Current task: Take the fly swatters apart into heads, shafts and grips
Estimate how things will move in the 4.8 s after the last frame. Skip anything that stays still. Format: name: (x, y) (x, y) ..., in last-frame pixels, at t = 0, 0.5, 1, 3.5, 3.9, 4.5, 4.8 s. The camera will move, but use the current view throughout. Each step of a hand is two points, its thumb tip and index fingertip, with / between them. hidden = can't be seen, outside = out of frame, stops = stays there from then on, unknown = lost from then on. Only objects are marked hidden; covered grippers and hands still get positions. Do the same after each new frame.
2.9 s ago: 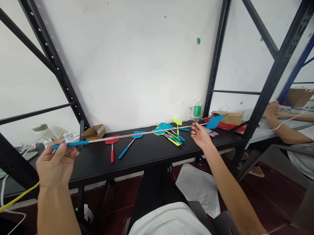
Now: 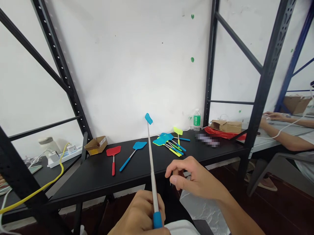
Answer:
blue telescopic fly swatter: hidden (150, 163) (158, 167) (153, 148) (152, 151) (161, 149) (166, 148)
right hand: (169, 179)/(168, 181) (177, 209)/(170, 200) unknown

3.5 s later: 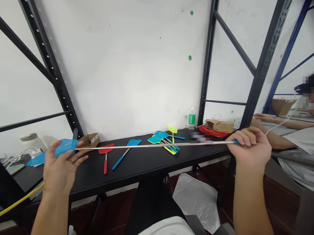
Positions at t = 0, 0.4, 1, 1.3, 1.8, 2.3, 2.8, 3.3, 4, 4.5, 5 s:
blue telescopic fly swatter: (147, 146) (146, 149) (151, 149) (149, 151) (146, 150) (140, 147) (147, 148) (134, 145) (118, 155) (123, 153) (126, 157)
right hand: (256, 127)/(259, 136) (269, 133)/(266, 143) (280, 139)/(278, 143) (287, 138)/(282, 145) (263, 136)/(263, 143) (232, 134)/(232, 141) (218, 137)/(219, 144) (206, 129)/(202, 131) (193, 153)/(192, 157) (192, 148)/(194, 154) (171, 153)/(175, 164)

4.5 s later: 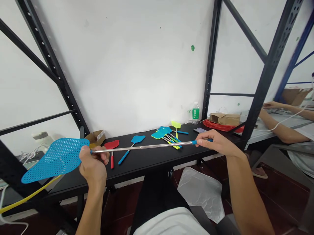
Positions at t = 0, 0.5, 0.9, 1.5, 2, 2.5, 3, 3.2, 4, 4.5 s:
blue telescopic fly swatter: (125, 149) (128, 153) (132, 154) (147, 140) (170, 134) (162, 133) stops
blue telescopic fly swatter: (131, 148) (131, 148) (131, 148) (131, 148) (129, 147) (127, 149) (125, 149) (133, 141) (163, 144) (164, 145)
left hand: (87, 146)/(102, 158) (114, 148)/(126, 165) (129, 146)/(138, 162) (147, 155)/(145, 163) (132, 163)/(129, 156) (129, 159)/(130, 158) (126, 157)/(129, 154) (128, 153)/(131, 151) (146, 155)/(149, 155) (151, 156)/(152, 154)
right hand: (196, 142)/(197, 148) (174, 148)/(178, 158) (160, 160)/(164, 165) (172, 140)/(173, 146) (185, 135)/(184, 140) (183, 140)/(185, 138) (185, 137)/(185, 137) (182, 136)/(181, 138) (170, 140)/(168, 143) (169, 139)/(171, 144)

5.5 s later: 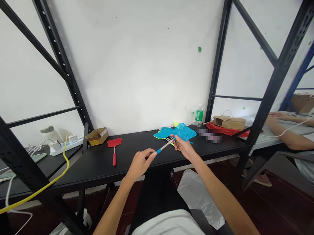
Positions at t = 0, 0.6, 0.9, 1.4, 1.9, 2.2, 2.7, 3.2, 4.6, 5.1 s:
blue telescopic fly swatter: (170, 142) (160, 143) (161, 145) (161, 144) (166, 137) stops
left hand: (155, 152)/(156, 158) (143, 147)/(141, 146) (144, 149)/(143, 150) (145, 149)/(143, 148) (136, 143)/(136, 143) (137, 143)/(137, 148) (133, 140)/(133, 155) (137, 143)/(136, 141) (136, 142)/(135, 138) (132, 139)/(133, 152)
right hand: (176, 135)/(172, 137) (182, 136)/(179, 135) (179, 136)/(177, 137) (180, 135)/(178, 136) (189, 130)/(188, 131) (190, 131)/(188, 132) (190, 131)/(187, 131) (190, 130)/(188, 131) stops

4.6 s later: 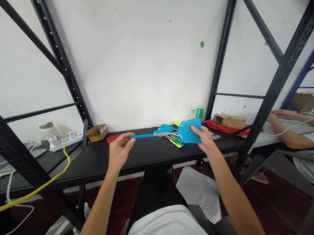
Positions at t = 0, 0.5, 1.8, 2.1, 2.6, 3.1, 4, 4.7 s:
blue telescopic fly swatter: (166, 134) (166, 136) (162, 136) (162, 135) (165, 127) (165, 129) (164, 138) (164, 136)
left hand: (135, 139)/(134, 135) (131, 136)/(132, 149) (126, 135)/(126, 134) (127, 135)/(127, 134) (132, 136)/(132, 135) (131, 136)/(131, 135) (131, 137)/(128, 153) (138, 141)/(136, 144)

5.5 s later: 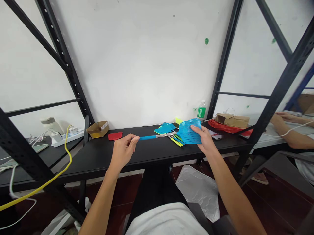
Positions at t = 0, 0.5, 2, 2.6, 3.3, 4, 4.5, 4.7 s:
blue telescopic fly swatter: (168, 134) (169, 135) (149, 150) (138, 151) stops
neon yellow fly swatter: (179, 121) (179, 121) (179, 121) (179, 121) (180, 131) (174, 133) stops
left hand: (138, 137)/(139, 144) (140, 139)/(139, 148) (151, 149)/(151, 155) (142, 148)/(143, 149) stops
right hand: (191, 126)/(190, 128) (192, 126)/(191, 127) (164, 145)/(163, 146) (183, 139)/(184, 135) (180, 138)/(179, 137) (180, 139)/(179, 137) (176, 144)/(176, 137) (176, 144)/(176, 136)

